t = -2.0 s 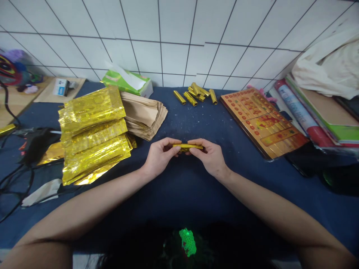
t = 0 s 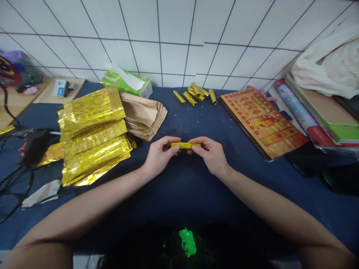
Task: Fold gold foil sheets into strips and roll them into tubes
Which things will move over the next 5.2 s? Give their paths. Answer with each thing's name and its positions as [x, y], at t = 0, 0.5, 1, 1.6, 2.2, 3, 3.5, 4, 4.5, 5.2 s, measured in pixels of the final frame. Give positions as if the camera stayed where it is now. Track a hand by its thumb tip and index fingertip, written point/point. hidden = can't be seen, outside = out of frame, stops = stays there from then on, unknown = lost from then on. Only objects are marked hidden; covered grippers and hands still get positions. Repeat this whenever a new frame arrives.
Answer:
rolled gold foil tube: [186, 145] [187, 145] [186, 142] [207, 112] [205, 91] stops
stack of brown-backed gold foil sheets: hidden hidden hidden hidden hidden hidden hidden [233, 133] [235, 133] [202, 153]
left hand: [180, 147]/[181, 142] [181, 148]/[181, 142] [180, 145]/[179, 140] [179, 146]/[178, 136] [180, 146]/[180, 139] [182, 154]/[186, 148] [173, 164]/[177, 159] [174, 168]/[178, 164] [174, 168]/[179, 165] [165, 163]/[172, 145]
right hand: [192, 146]/[190, 142] [192, 146]/[190, 141] [195, 143]/[194, 138] [214, 118]/[216, 115] [209, 99]/[208, 101] [186, 145]/[185, 152] [186, 148]/[184, 152] [207, 130]/[211, 123] [205, 133]/[208, 130] [223, 131]/[221, 125]

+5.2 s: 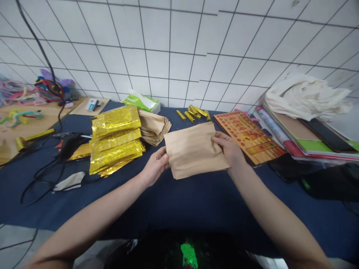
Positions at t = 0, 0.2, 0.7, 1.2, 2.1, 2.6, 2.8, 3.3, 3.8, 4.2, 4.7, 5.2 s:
stack of brown-backed gold foil sheets: [196, 150] [189, 155] [157, 130] [136, 127] [113, 123] stops
single brown-backed gold foil sheet: hidden hidden hidden hidden [102, 101] [185, 157] [185, 169] [195, 165] [193, 162] [190, 160] [188, 161] [197, 152]
left hand: [170, 157]/[175, 149] [175, 158]/[176, 157] [144, 134]/[145, 129] unknown
right hand: [212, 138]/[211, 134] [203, 144]/[201, 142] [195, 147]/[194, 149] [193, 151]/[192, 152] [192, 153]/[191, 155] [194, 162]/[196, 145] [200, 159]/[199, 163] [214, 156]/[205, 154] [216, 159]/[205, 159] [197, 162]/[188, 158] [190, 163]/[190, 149] [196, 154]/[199, 143]

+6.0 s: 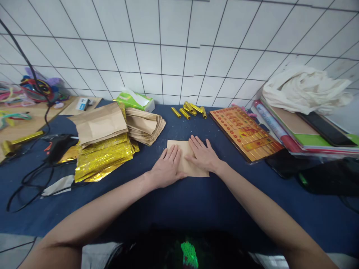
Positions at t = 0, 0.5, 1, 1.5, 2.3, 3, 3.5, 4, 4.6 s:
single brown-backed gold foil sheet: [187, 158] [185, 158] [186, 158] [187, 158] [177, 160] [175, 164] [175, 166] [175, 166] [172, 165]
left hand: [186, 174]/[181, 151] [187, 174]/[179, 151] [191, 168]/[186, 145] [183, 169]/[179, 148] [167, 174]/[168, 176] [164, 174]/[165, 174] [162, 173]/[165, 169] [182, 219]/[183, 179] [185, 220]/[182, 179]
right hand: [187, 154]/[189, 139] [181, 157]/[181, 142] [182, 157]/[181, 142] [204, 158]/[205, 144] [188, 174]/[187, 178] [188, 168]/[188, 172] [185, 168]/[188, 171] [185, 167]/[187, 170] [182, 190]/[176, 181]

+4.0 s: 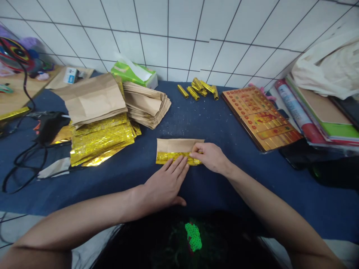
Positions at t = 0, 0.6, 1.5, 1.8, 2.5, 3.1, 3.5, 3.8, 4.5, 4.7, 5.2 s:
single brown-backed gold foil sheet: [180, 152] [178, 151] [176, 148] [177, 149] [179, 149] [186, 149] [186, 156] [186, 155] [189, 162] [189, 163] [188, 169]
right hand: [191, 153]/[193, 157] [189, 178]/[182, 168] [196, 152]/[198, 158] [197, 154]/[204, 164] [177, 194]/[176, 161] [177, 196]/[180, 166] [169, 218]/[170, 180] [170, 217]/[167, 182] [186, 137]/[189, 138] [189, 137]/[194, 138] [193, 141]/[190, 135]

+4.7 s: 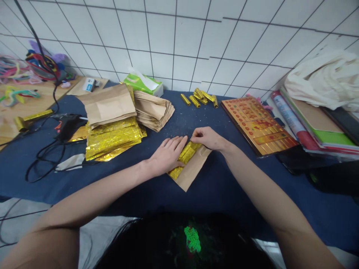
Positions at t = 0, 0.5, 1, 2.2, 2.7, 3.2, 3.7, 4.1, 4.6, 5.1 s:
single brown-backed gold foil sheet: [190, 164] [188, 168] [183, 166] [183, 157] [184, 162] [191, 148] [187, 150] [187, 150] [186, 149] [188, 146]
left hand: [184, 163]/[186, 141] [181, 164]/[175, 161] [180, 158]/[172, 155] [179, 145]/[172, 150] [181, 149]/[175, 154] [175, 138]/[172, 143] [179, 145]/[180, 137] [190, 174]/[187, 146] [187, 170]/[186, 146] [183, 152]/[180, 155]
right hand: [190, 140]/[194, 141] [194, 143]/[191, 138] [196, 152]/[198, 156] [199, 141]/[196, 142] [199, 152]/[201, 159] [207, 135]/[206, 138] [201, 138]/[198, 141] [204, 139]/[200, 137] [197, 165]/[193, 146] [198, 149]/[199, 156]

